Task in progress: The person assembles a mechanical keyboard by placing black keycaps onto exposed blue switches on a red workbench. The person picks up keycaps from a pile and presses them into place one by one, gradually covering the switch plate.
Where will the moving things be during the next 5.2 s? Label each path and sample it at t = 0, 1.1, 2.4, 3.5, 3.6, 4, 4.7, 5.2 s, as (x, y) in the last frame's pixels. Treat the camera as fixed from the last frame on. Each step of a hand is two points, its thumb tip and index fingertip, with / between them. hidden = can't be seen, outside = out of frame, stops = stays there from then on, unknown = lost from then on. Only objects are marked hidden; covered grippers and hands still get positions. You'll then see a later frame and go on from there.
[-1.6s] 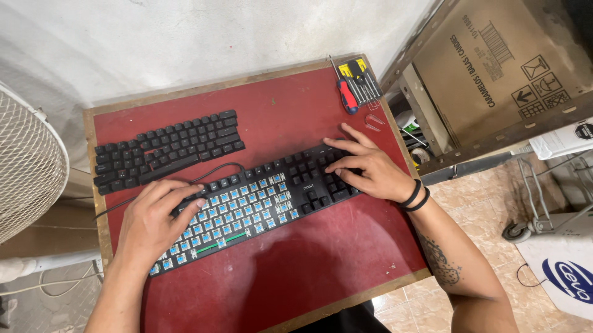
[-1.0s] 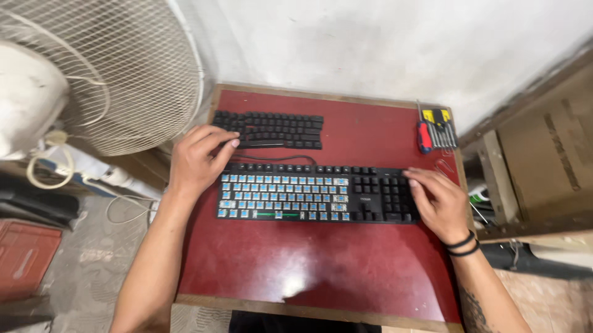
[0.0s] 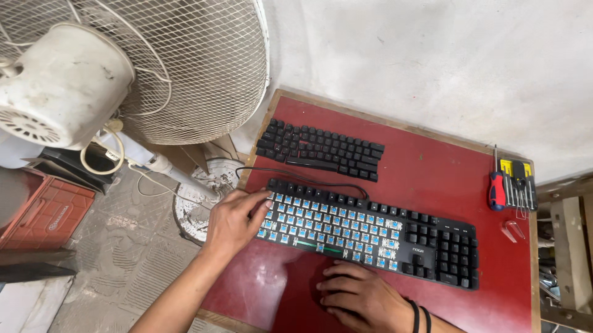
black keycap: (274, 122) (274, 122) (276, 112) (270, 193) stops
left hand: (269, 204)/(269, 193) (252, 174)/(256, 167) (251, 122)/(268, 114) (267, 201)/(269, 195) (266, 200)/(269, 194) (257, 198)/(268, 195) (251, 194)/(268, 192) (246, 199)/(264, 192)

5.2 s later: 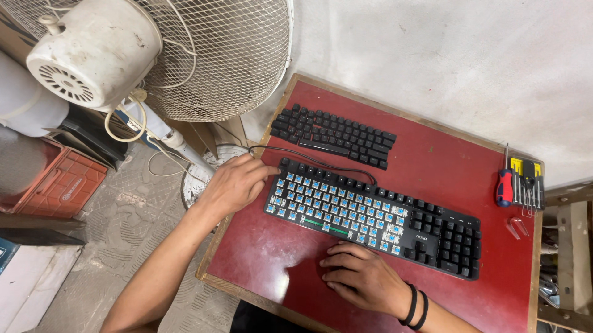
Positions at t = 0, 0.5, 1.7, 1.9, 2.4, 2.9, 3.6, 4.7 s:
black keycap: (296, 106) (296, 106) (292, 173) stops
left hand: (259, 176)/(277, 171) (284, 122)/(293, 111) (292, 178)/(295, 170) (291, 184)/(293, 176) (290, 184)/(292, 177) (286, 192)/(291, 178) (292, 208)/(288, 176) (285, 123)/(300, 111)

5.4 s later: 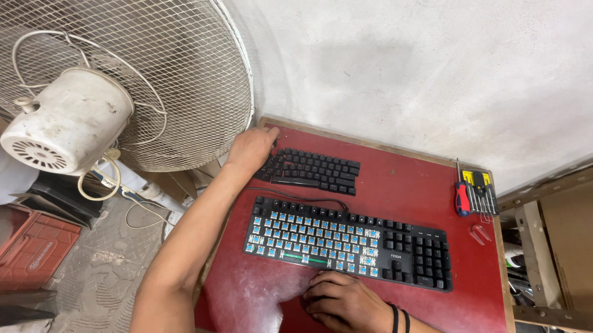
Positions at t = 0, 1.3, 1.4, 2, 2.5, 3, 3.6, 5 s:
black keycap: (275, 142) (271, 215) stops
left hand: (258, 144)/(271, 138) (269, 222)/(271, 215) (265, 223)/(271, 215) (272, 243)/(270, 211) (271, 241)/(269, 214) (271, 240)/(271, 216) (272, 172)/(276, 162) (278, 149)/(274, 145)

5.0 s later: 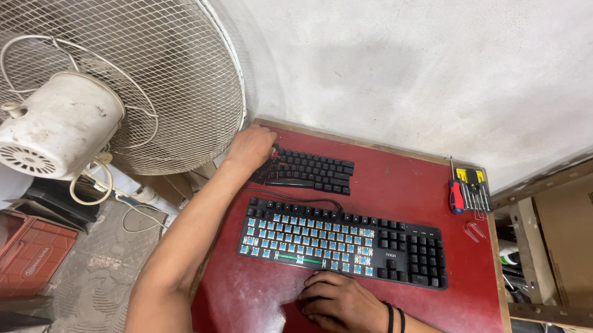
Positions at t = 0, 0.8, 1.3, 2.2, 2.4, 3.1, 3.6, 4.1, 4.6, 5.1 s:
black keycap: (275, 146) (275, 213) stops
black keycap: (283, 152) (283, 152) (283, 152) (283, 152) (283, 152) (283, 152) (283, 152) (279, 145) (281, 151) (283, 214)
left hand: (271, 149)/(268, 145) (273, 220)/(272, 208) (268, 222)/(268, 220) (275, 253)/(275, 216) (276, 252)/(274, 216) (276, 252)/(276, 217) (267, 159)/(281, 151) (278, 148)/(277, 141) (280, 157)/(277, 150) (282, 222)/(283, 209)

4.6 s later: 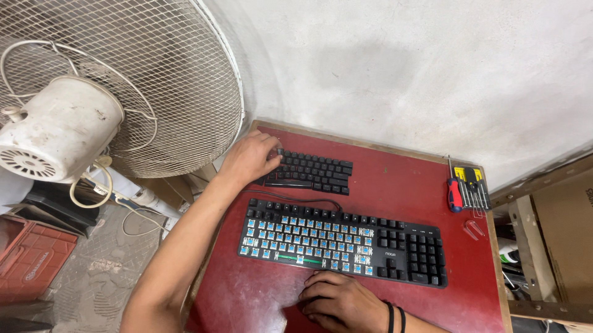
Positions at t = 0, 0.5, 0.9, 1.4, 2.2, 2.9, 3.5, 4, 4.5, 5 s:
black keycap: (279, 152) (281, 214) (284, 216) stops
black keycap: (287, 154) (287, 154) (287, 154) (287, 154) (287, 154) (287, 154) (287, 154) (285, 148) (284, 147) (292, 210)
left hand: (279, 158)/(275, 150) (281, 222)/(282, 210) (284, 223)/(281, 216) (285, 247)/(285, 206) (282, 251)/(283, 218) (283, 248)/(283, 217) (275, 167)/(285, 157) (283, 147)/(280, 140) (283, 153)/(280, 146) (293, 212)/(294, 199)

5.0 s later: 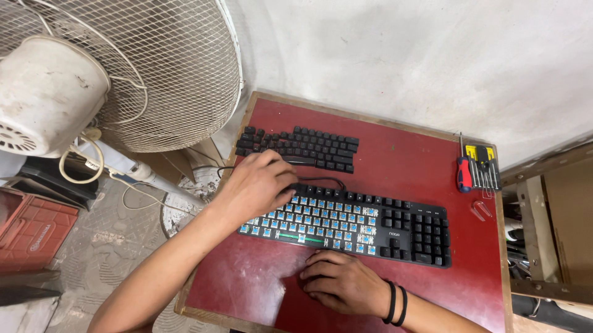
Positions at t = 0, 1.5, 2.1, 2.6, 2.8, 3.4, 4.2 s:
left hand: (294, 192)/(295, 178) (285, 204)/(293, 199) (285, 201)/(292, 199) (286, 200)/(294, 197) (288, 188)/(296, 185) (287, 127)/(293, 123) (296, 147)/(296, 136)

